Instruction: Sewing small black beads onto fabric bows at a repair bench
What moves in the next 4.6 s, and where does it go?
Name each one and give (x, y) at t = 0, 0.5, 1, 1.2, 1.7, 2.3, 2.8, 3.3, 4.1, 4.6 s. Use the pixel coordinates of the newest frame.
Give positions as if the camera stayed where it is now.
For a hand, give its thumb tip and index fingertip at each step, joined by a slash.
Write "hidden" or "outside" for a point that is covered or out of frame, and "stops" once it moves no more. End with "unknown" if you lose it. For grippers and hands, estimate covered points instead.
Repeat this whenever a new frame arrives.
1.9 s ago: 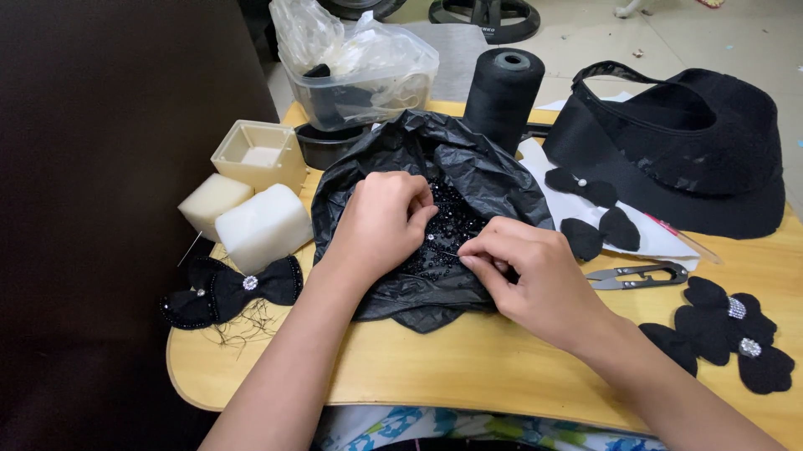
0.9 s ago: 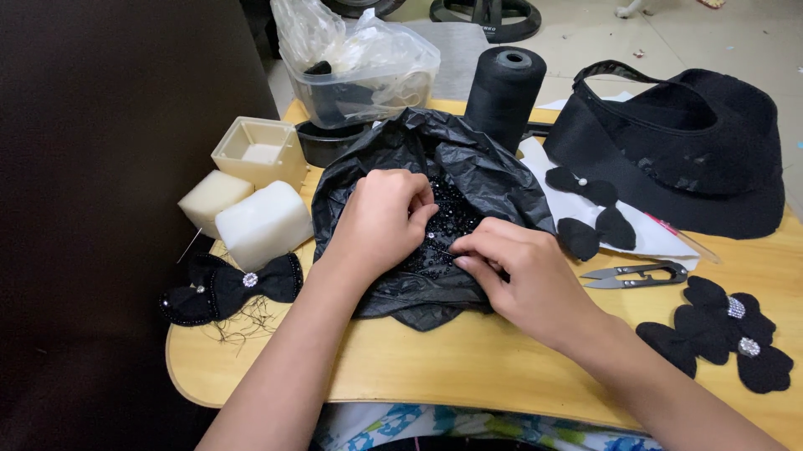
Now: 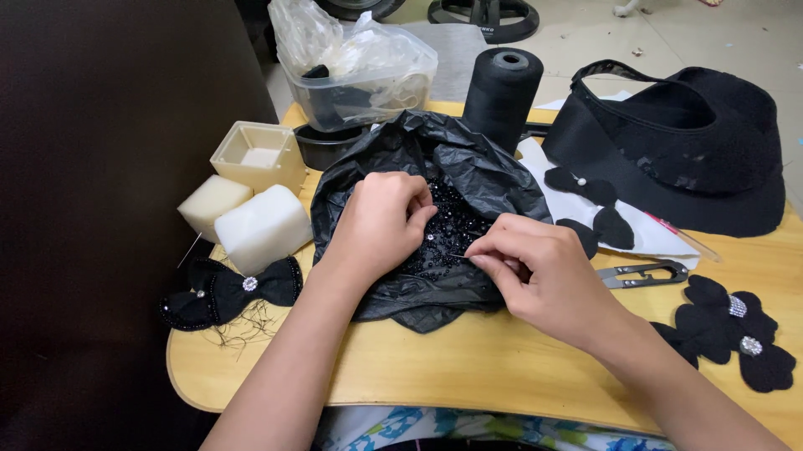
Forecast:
right hand: (480, 255)/(467, 260) (474, 255)/(463, 262) (484, 248)/(472, 253) (484, 246)/(471, 253) (486, 250)/(472, 255) (480, 250)/(468, 251) (492, 256)/(480, 261) (488, 255)/(474, 260) (478, 254)/(467, 256) (456, 248)/(449, 256)

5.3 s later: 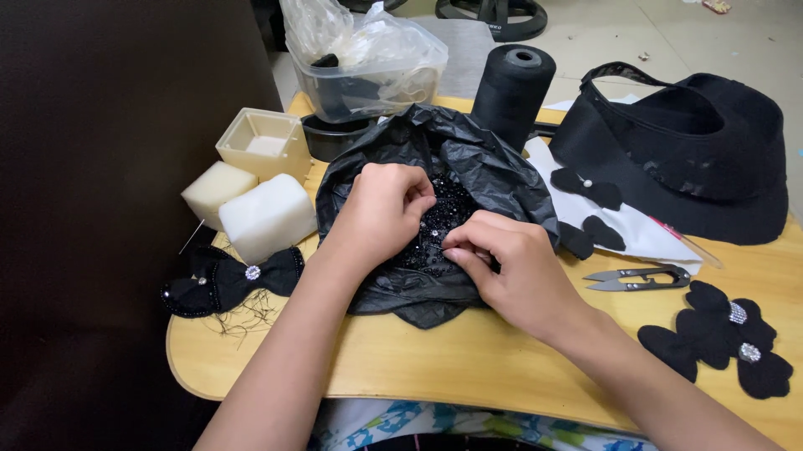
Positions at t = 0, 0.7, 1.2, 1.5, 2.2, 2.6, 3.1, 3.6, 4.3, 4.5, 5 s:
black fabric bow with beaded edge and small rhinestone: (587, 234) (587, 234) (587, 234) (587, 234) (587, 234) (587, 234) (587, 234) (587, 234) (587, 234) (587, 234) (584, 267)
thin sewing needle with black thread: (439, 249) (451, 247) (448, 249) (446, 248) (452, 255) (452, 258) (467, 226) (522, 189) hidden hidden hidden
left hand: (426, 199)/(427, 201) (425, 200)/(428, 201) (425, 201)/(427, 203) (425, 201)/(428, 203) (425, 201)/(428, 202) (426, 201)/(428, 202) (427, 195)/(429, 197) (518, 194)/(522, 181) (585, 198)/(593, 196) (581, 204)/(582, 211) (638, 198)/(630, 209)
right hand: (454, 247)/(446, 251) (473, 248)/(465, 254) (469, 249)/(461, 255) (460, 245)/(444, 243) (470, 253)/(461, 260) (469, 255)/(459, 260) (482, 231)/(479, 223) (532, 194)/(523, 185) (599, 167)/(606, 175) (734, 138)/(732, 148) (637, 193)/(622, 183)

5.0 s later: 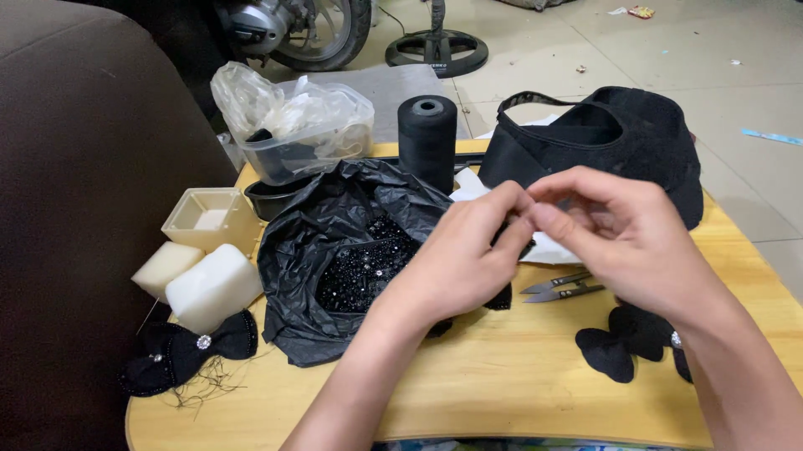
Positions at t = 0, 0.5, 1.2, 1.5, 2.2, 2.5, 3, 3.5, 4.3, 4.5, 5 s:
black fabric bow with beaded edge and small rhinestone: (497, 288) (424, 285) (366, 276) (367, 275) (387, 223) (381, 231) (390, 222) (383, 218) (394, 229) (394, 232) (392, 236)
thin sewing needle with black thread: hidden (456, 242) (386, 249) (380, 246) hidden hidden hidden hidden hidden hidden hidden
left hand: (531, 219)/(529, 229) (455, 261)/(450, 250) (364, 253)/(369, 245) (366, 253)/(369, 250) (382, 258)/(363, 243) (376, 244)/(382, 245) (379, 239)/(385, 231) (378, 238)/(384, 231) (401, 251)/(412, 266) (414, 261)/(418, 275) (411, 266)/(385, 292)
right hand: (531, 214)/(520, 206) (463, 239)/(466, 254) (394, 243)/(392, 247) (392, 241)/(390, 251) (374, 246)/(373, 263) (381, 263)/(379, 276) (403, 248)/(400, 258) (409, 244)/(417, 251) (419, 235)/(425, 253) (419, 239)/(425, 255) (420, 246)/(421, 254)

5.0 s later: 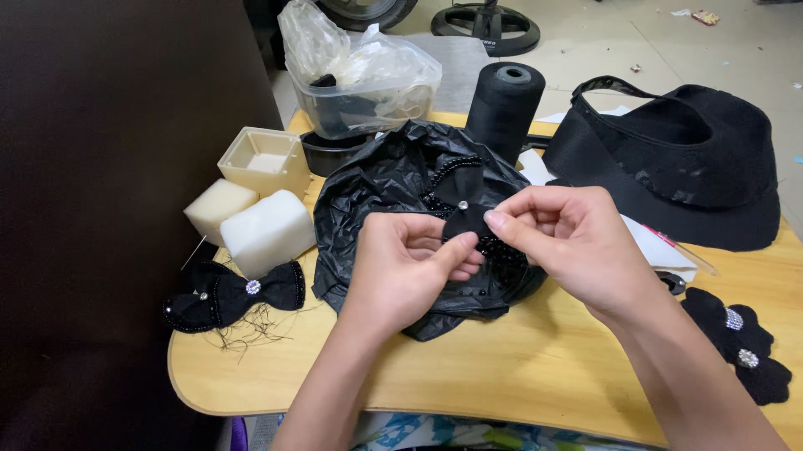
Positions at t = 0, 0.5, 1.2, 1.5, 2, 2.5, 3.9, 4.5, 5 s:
black fabric bow with beaded edge and small rhinestone: (462, 205) (432, 192) (389, 186) (385, 185) (390, 189) (391, 188) (393, 187) (459, 221) (463, 220)
thin sewing needle with black thread: hidden hidden hidden (458, 210) (424, 216) (427, 217) (427, 218) hidden hidden
left hand: (479, 239)/(450, 262) (445, 225)/(421, 244) (410, 212)/(415, 220) (411, 208)/(386, 230) (420, 212)/(425, 228) (422, 215)/(426, 226) (424, 217)/(427, 220) (428, 201)/(453, 189) (444, 207)/(459, 197)
right hand: (489, 221)/(488, 229) (484, 229)/(489, 238) (526, 185)/(523, 192) (474, 205)/(461, 215) (433, 225)/(419, 245) (435, 226)/(423, 246) (434, 225)/(421, 244) (449, 238)/(436, 214) (453, 235)/(448, 215)

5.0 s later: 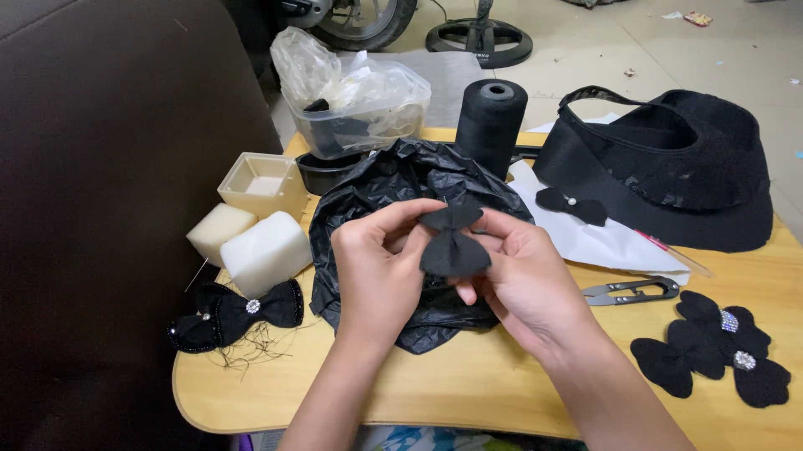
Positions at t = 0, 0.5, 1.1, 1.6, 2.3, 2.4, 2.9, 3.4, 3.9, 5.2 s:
black fabric bow with beaded edge and small rhinestone: (452, 233) (414, 219) (438, 256) (429, 246) (461, 229) (466, 232) (466, 233) (450, 224) (442, 224) (454, 228)
left hand: (432, 221)/(446, 211) (437, 224)/(436, 207) (466, 251)/(474, 242) (461, 252)/(471, 250) (495, 279)/(466, 270) (489, 270)/(481, 254) (499, 248)/(502, 251) (481, 217)/(481, 232) (476, 215)/(472, 239) (489, 220)/(484, 231)
right hand: (442, 248)/(437, 228) (473, 206)/(473, 201) (463, 223)/(449, 234) (584, 163)/(584, 165) (485, 229)/(483, 234) (489, 231)/(486, 235) (528, 183)/(509, 200) (550, 188)/(542, 194) (512, 224)/(503, 231) (508, 230)/(501, 239)

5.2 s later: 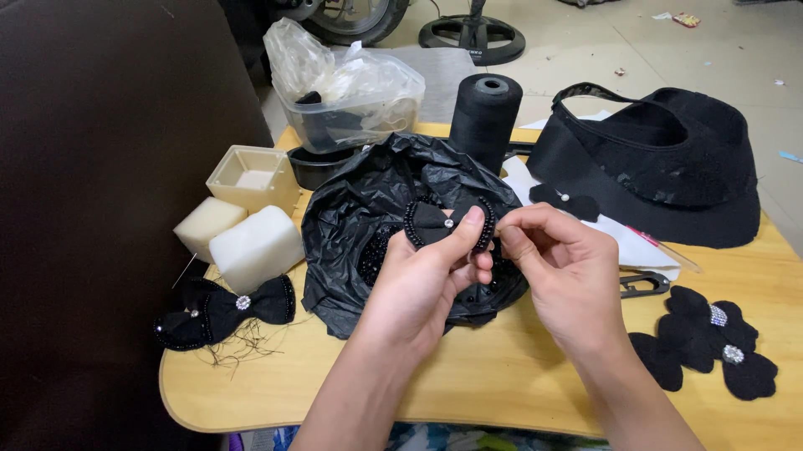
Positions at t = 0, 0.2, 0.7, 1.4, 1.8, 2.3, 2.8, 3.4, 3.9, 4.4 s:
black fabric bow with beaded edge and small rhinestone: (448, 223) (452, 223) (456, 224) (433, 218) (393, 216) (407, 212) (414, 215) (416, 215) (418, 215) (421, 218)
thin sewing needle with black thread: (496, 234) (497, 233) hidden hidden hidden (445, 228) (448, 225) (452, 222) stops
left hand: (483, 215)/(478, 227) (486, 214)/(485, 229) (491, 217)/(492, 233) (459, 214)/(455, 241) (417, 205)/(416, 229) (427, 205)/(430, 216) (434, 211)/(438, 225) (437, 211)/(439, 219) (438, 213)/(443, 221) (442, 215)/(443, 208)
right hand: (502, 226)/(496, 235) (502, 226)/(497, 231) (503, 230)/(504, 221) (507, 189)/(502, 201) (533, 186)/(532, 214) (458, 228)/(449, 240) (455, 229)/(447, 245) (459, 229)/(448, 245) (461, 225)/(454, 243) (462, 225)/(455, 243)

